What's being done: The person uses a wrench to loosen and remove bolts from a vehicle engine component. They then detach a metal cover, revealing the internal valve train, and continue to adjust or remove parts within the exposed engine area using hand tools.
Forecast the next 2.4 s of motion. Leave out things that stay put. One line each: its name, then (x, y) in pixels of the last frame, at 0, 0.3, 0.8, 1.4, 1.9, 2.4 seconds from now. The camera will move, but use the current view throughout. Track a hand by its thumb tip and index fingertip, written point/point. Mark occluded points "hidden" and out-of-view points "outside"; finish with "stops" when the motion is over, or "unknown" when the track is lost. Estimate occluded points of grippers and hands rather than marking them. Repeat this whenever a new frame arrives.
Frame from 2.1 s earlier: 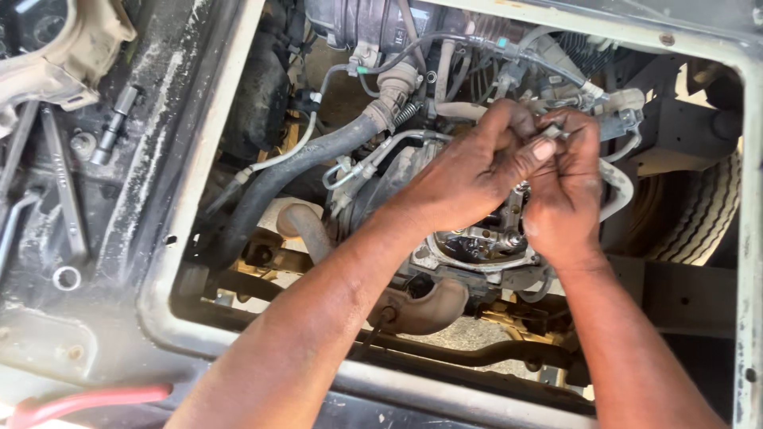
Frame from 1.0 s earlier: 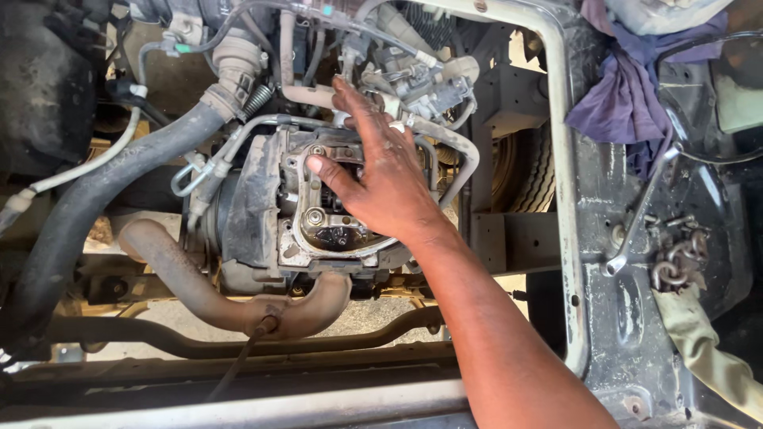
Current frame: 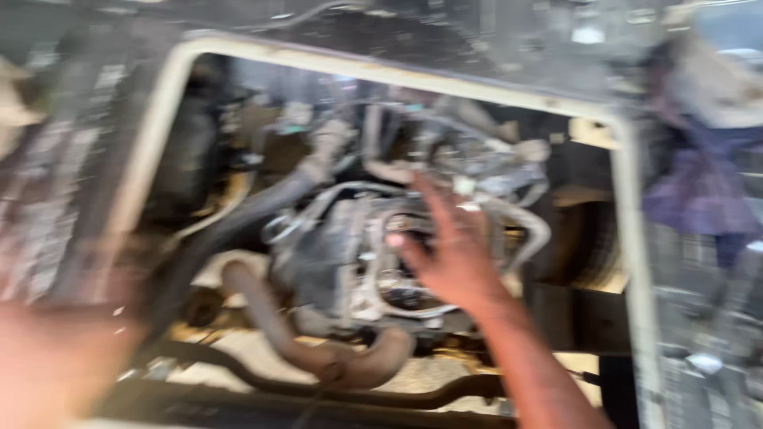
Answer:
bent grey hose with metal bracket: (460, 187) (416, 184) (428, 184) (450, 187) stops
left hand: (185, 272)/(124, 218) (413, 230)/(384, 179) (407, 211)/(397, 191) (313, 169)/(308, 159) (369, 216)/(363, 195) (371, 226)/(370, 218)
right hand: (386, 239)/(415, 172) (411, 208)/(434, 155) (419, 200)/(430, 166) (513, 177)/(528, 155) (476, 186)/(502, 184) (482, 200)/(496, 193)

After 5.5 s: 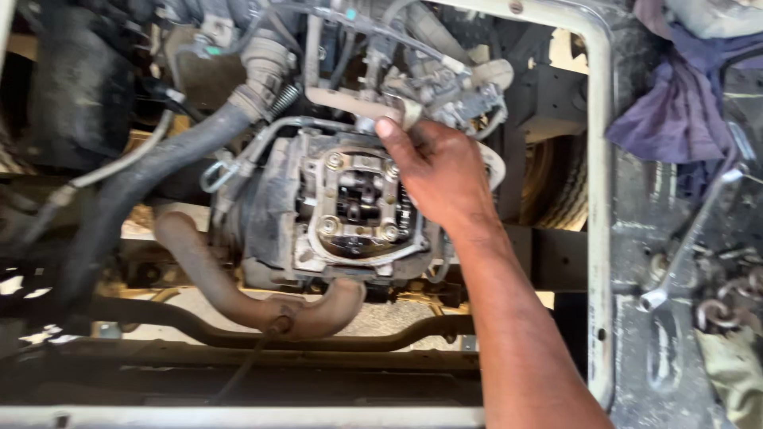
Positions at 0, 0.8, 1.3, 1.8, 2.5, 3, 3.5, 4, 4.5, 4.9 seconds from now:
silver offset ring wrench: (693, 236) (693, 236) (693, 236) (693, 236) (693, 236) (693, 236) (703, 219) (549, 116) outside (342, 32)
small metal socket bit: hidden (373, 77) (345, 51) hidden hidden hidden (351, 91) (373, 97) (369, 90) (375, 91)
bent grey hose with metal bracket: (408, 114) (421, 108) (422, 107) (418, 119) (421, 119) stops
right hand: (384, 124)/(406, 160) (409, 122)/(423, 159) (405, 122)/(415, 149) (396, 135)/(423, 177) (390, 148)/(415, 175) (440, 135)/(453, 152) (680, 236)/(711, 242) (608, 65)/(632, 41) (410, 0)/(428, 11) (356, 8)/(354, 5)

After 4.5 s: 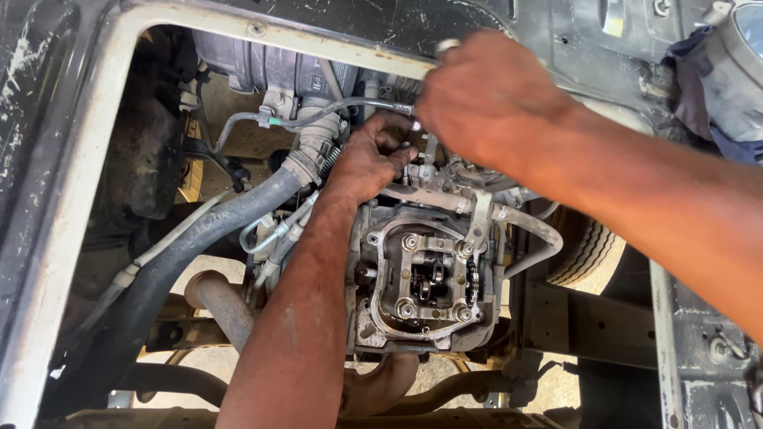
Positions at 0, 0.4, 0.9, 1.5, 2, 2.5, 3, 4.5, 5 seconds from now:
silver offset ring wrench: (429, 89) (407, 129) (393, 99) hidden hidden hidden (362, 71) hidden (343, 128)
left hand: (414, 158)/(409, 131) (413, 160)/(407, 140) (409, 158)/(403, 133) (405, 158)/(395, 133) (391, 134)/(389, 126) (421, 161)/(410, 146) (420, 156)/(414, 145) (411, 146)/(406, 138) (406, 145)/(407, 149)
right hand: (476, 102)/(493, 113) (419, 102)/(417, 99) (476, 87)/(476, 87) (375, 104)/(377, 105) (343, 105)/(345, 103) (414, 106)/(425, 99) (436, 121)/(460, 110) (396, 154)/(436, 134) (274, 131)/(290, 99)

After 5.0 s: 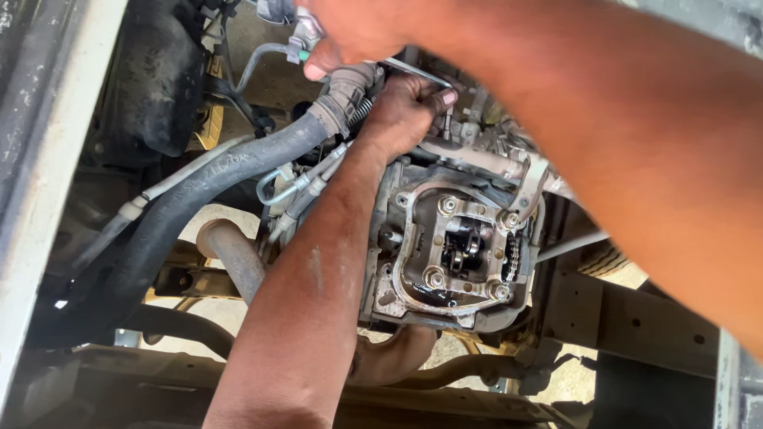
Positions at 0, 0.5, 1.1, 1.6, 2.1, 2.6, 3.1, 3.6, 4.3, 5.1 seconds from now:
silver offset ring wrench: (393, 63) (427, 63) (483, 63) (518, 61) (538, 79) (553, 92) (479, 83) (421, 76) (559, 81) (546, 88)
left hand: (453, 99)/(452, 104) (440, 97)/(440, 97) (453, 109)/(456, 100) (447, 100)/(446, 87) (439, 112)/(426, 85) (456, 100)/(456, 82) (437, 105)/(437, 85) (437, 119)/(436, 92) (453, 113)/(444, 56) (449, 109)/(455, 91)

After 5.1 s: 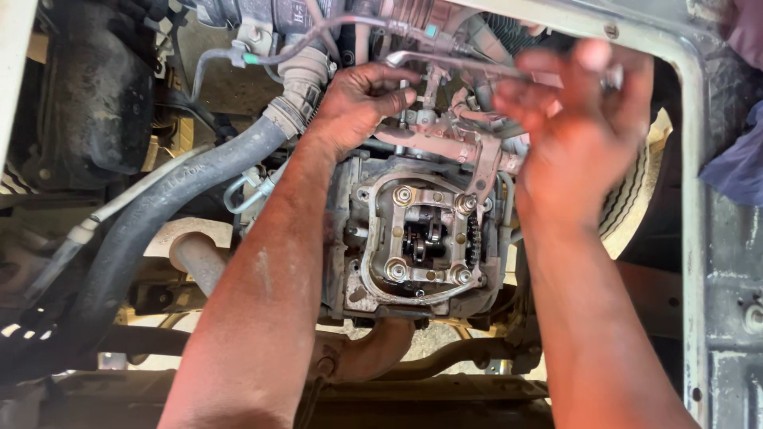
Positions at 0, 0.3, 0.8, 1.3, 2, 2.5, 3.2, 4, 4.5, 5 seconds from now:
silver offset ring wrench: (495, 68) (493, 110) (501, 111) (498, 111) (498, 121) (493, 127) stops
small metal socket bit: (404, 105) (399, 112) (402, 102) (396, 95) (396, 100) (397, 103) (392, 120) (403, 104) (404, 110) (392, 106)
left hand: (412, 100)/(416, 81) (408, 89)/(410, 76) (417, 85)/(409, 77) (405, 85)/(406, 74) (402, 85)/(356, 59) (412, 88)/(412, 86) (393, 94)/(368, 80) (441, 83)/(410, 75) (418, 101)/(411, 99) (397, 92)/(404, 83)
right hand: (588, 54)/(587, 57) (611, 93)/(596, 92) (617, 77)/(596, 81) (607, 76)/(588, 78) (595, 78)/(577, 82) (578, 81)/(560, 84) (574, 84)/(558, 87) (580, 82)/(559, 87) stops

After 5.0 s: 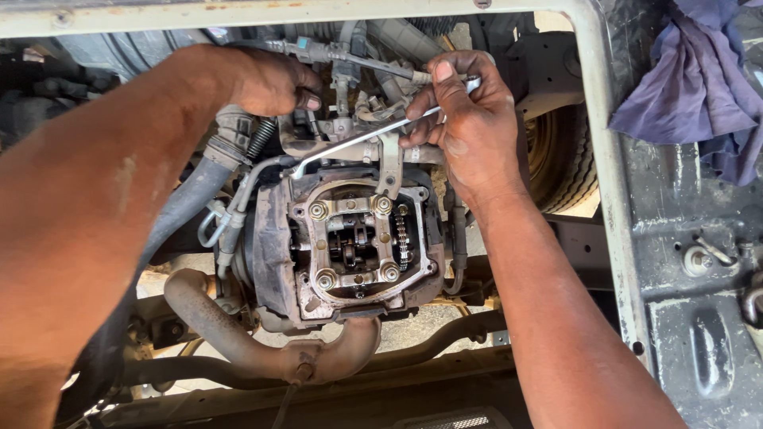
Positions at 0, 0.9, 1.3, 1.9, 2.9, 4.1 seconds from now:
left hand: (307, 110)/(320, 97) (324, 101)/(303, 99) (302, 110)/(320, 104) (329, 98)/(301, 108) (331, 99)/(315, 106) (330, 107)/(329, 92)

